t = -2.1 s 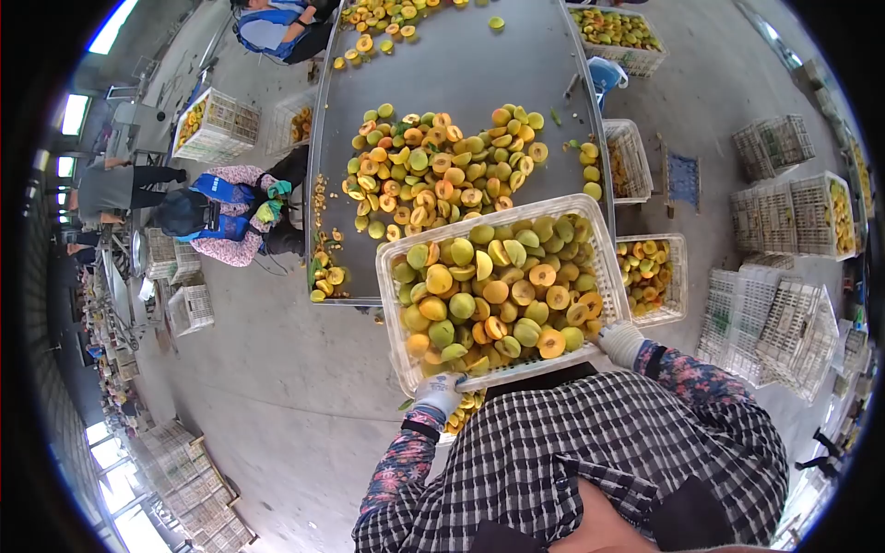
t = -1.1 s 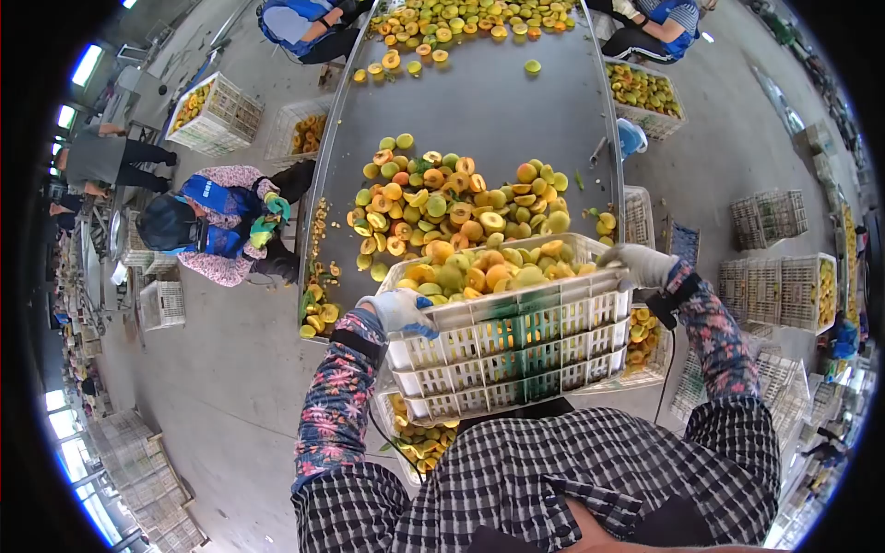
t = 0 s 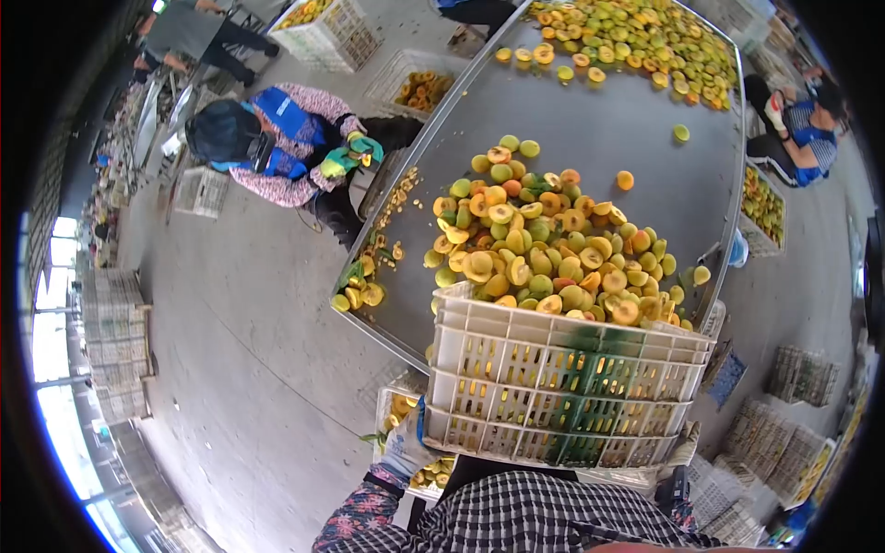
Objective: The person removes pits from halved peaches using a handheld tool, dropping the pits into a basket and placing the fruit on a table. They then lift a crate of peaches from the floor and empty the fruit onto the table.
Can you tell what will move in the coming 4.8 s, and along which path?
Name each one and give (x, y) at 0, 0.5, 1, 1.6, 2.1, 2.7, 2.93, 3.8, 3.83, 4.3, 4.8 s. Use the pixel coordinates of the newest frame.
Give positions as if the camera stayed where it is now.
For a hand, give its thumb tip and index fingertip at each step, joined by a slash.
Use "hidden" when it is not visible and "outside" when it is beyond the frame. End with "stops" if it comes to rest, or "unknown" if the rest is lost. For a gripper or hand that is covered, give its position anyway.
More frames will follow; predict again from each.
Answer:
beige slatted plastic crate: (564, 376) (573, 321) (589, 285) (554, 323) (548, 310) (546, 290) (551, 311) (548, 335) (555, 337) (654, 490) outside
left hand: (453, 446)/(428, 401) (466, 423)/(430, 365) (488, 342)/(438, 300) (419, 359)/(406, 353) (422, 354)/(408, 340) (410, 276)/(408, 279) (410, 321)/(410, 318) (331, 378)/(334, 368) (336, 381)/(339, 370) (490, 474)/(496, 461) (504, 402)/(513, 395)
right hand: (700, 422)/(679, 410) (747, 350)/(733, 345) (748, 329)/(726, 311) (728, 302)/(698, 289) (693, 297)/(687, 283) (669, 280)/(672, 274) (673, 320)/(679, 309) (737, 421)/(744, 399) (741, 429)/(749, 404) outside outside

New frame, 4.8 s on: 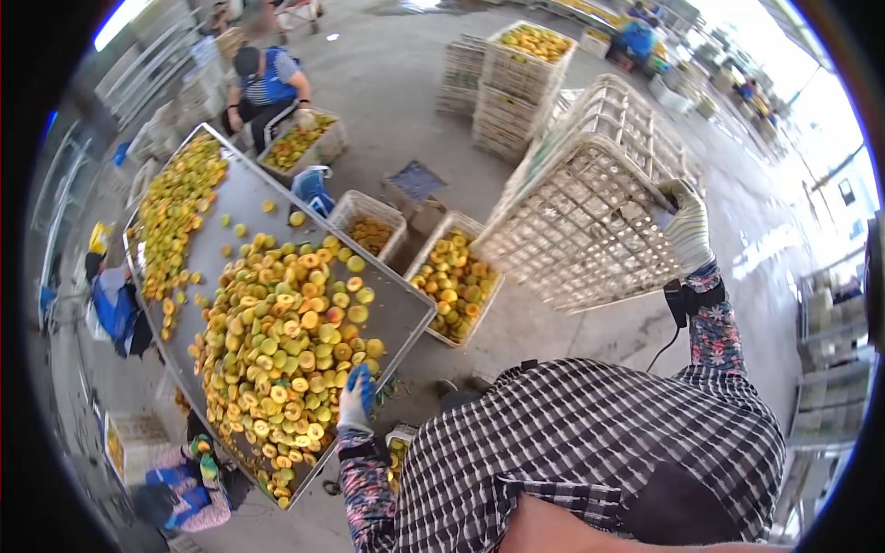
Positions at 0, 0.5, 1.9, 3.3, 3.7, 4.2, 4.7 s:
beige slatted plastic crate: (592, 200) (675, 266) (582, 290) stops
white slatted plastic crate: (400, 456) (400, 456) (400, 456) (427, 506) (423, 507) (414, 511) (393, 520)
left hand: (358, 375)/(361, 367) (375, 389)/(379, 393) (498, 470)/(500, 468) (498, 490)/(498, 494) (498, 490)/(496, 489) (487, 510)/(483, 499) (470, 535)/(467, 522)
right hand: (655, 208)/(656, 191) (730, 219)/(735, 212) (573, 236)/(575, 235) (388, 463)/(383, 459) (389, 472)/(383, 469) (396, 478)/(384, 468) (390, 462)/(385, 446)

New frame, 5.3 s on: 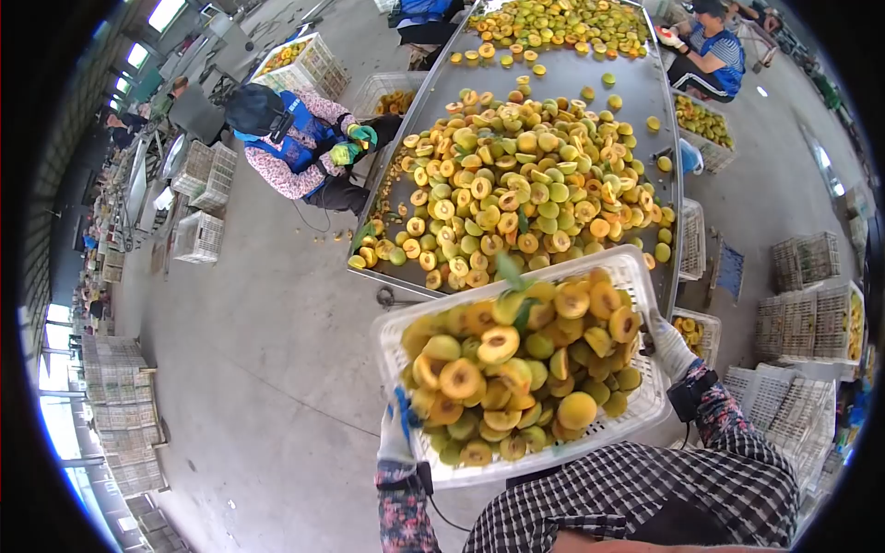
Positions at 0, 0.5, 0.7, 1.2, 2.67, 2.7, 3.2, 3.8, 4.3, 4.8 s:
white slatted plastic crate: (523, 366) (537, 309) (524, 287) (528, 260) (540, 275) (538, 271) (519, 221) (526, 226) (551, 183) (561, 142)
left hand: (395, 394)/(413, 392) (419, 303)/(435, 329) (416, 270)/(426, 302) (432, 198)/(436, 223) (430, 372)/(428, 353) (428, 362)/(427, 342) (427, 195)/(425, 184) (389, 288)/(422, 288) (404, 189)/(422, 195) (482, 161)/(468, 152)
right hand: (653, 309)/(640, 326) (660, 301)/(648, 322) (654, 289)/(644, 312) (647, 255)/(640, 275) (650, 338)/(658, 334) (649, 339)/(657, 335) (652, 272)/(648, 283) (613, 309)/(630, 282) (644, 233)/(659, 242) (645, 171)/(654, 192)

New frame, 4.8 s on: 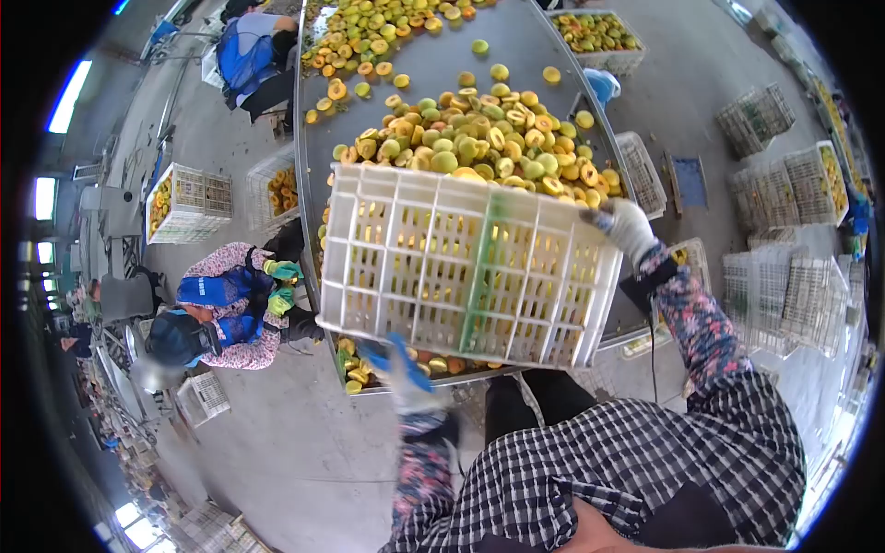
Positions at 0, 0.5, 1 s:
white slatted plastic crate: (473, 263) (451, 294) (448, 245)
left hand: (406, 340)/(384, 324) (417, 359)/(404, 346) (416, 303)/(408, 297)
right hand: (582, 216)/(598, 219) (568, 274)/(583, 277) (588, 228)/(584, 233)

